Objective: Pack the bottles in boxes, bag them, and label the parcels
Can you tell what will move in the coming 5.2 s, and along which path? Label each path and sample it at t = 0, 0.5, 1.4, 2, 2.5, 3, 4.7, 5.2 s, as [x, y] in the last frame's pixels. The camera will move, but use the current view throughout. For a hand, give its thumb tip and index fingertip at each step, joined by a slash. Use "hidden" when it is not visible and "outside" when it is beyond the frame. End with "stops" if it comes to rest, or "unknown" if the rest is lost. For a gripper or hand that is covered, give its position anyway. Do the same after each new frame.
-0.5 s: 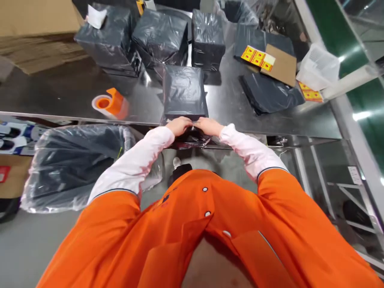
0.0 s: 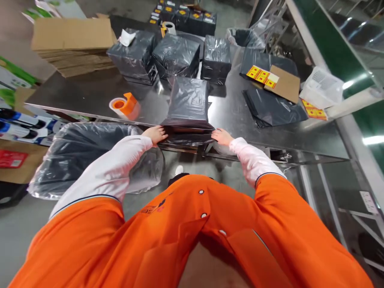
box in dark gray plastic mailer bag: [188, 108] [190, 104] [190, 104] [189, 106] [188, 106] [187, 102] [172, 95] [182, 111]
orange tape dispenser: [124, 106] [124, 106] [124, 106] [124, 106] [124, 106] [124, 106] [122, 104] [130, 90]
left hand: [161, 141]/[165, 139] [164, 126]/[162, 125] [220, 135]/[218, 135] unknown
right hand: [216, 139]/[211, 141] [214, 136]/[210, 136] [215, 137]/[210, 126] [219, 135]/[210, 127] [219, 137]/[212, 137] [215, 131]/[214, 133] [181, 95]/[184, 98] [179, 101]/[189, 101]

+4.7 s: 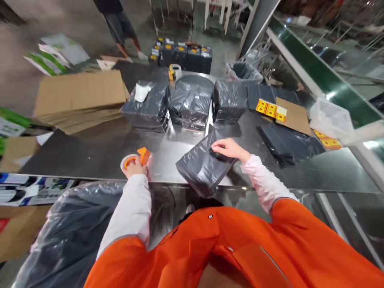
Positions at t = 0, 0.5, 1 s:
box in dark gray plastic mailer bag: [206, 165] [211, 173] [212, 168]
orange tape dispenser: [136, 162] [148, 147] [195, 119]
left hand: [146, 165]/[138, 158] [153, 151]/[147, 147] [187, 116]/[194, 115]
right hand: [211, 157]/[211, 156] [203, 155]/[211, 151] [227, 126]/[228, 125]

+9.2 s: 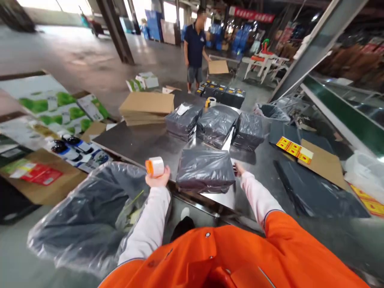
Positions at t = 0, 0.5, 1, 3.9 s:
box in dark gray plastic mailer bag: hidden [207, 179] [215, 168] [215, 172]
orange tape dispenser: [155, 167] [177, 151] [202, 130] hidden
left hand: [151, 169]/[155, 167] [175, 153]/[177, 149] [194, 129]/[197, 130] unknown

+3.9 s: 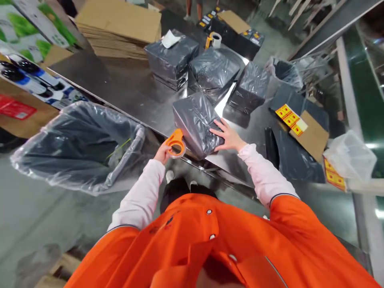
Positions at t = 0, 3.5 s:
right hand: [214, 151]/[211, 129] [212, 89]/[212, 94]

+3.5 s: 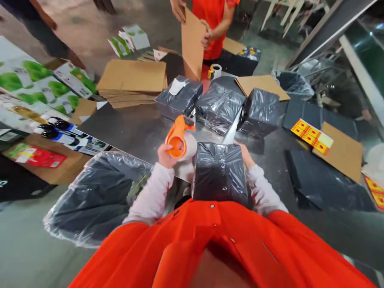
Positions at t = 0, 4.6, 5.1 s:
box in dark gray plastic mailer bag: [220, 172] [242, 165] [248, 145]
orange tape dispenser: [180, 141] [155, 126] [153, 121]
left hand: [173, 145]/[179, 138] [159, 142]/[160, 141] [170, 92]/[171, 89]
right hand: [223, 134]/[223, 138] [218, 173]/[228, 156] [231, 129]/[246, 125]

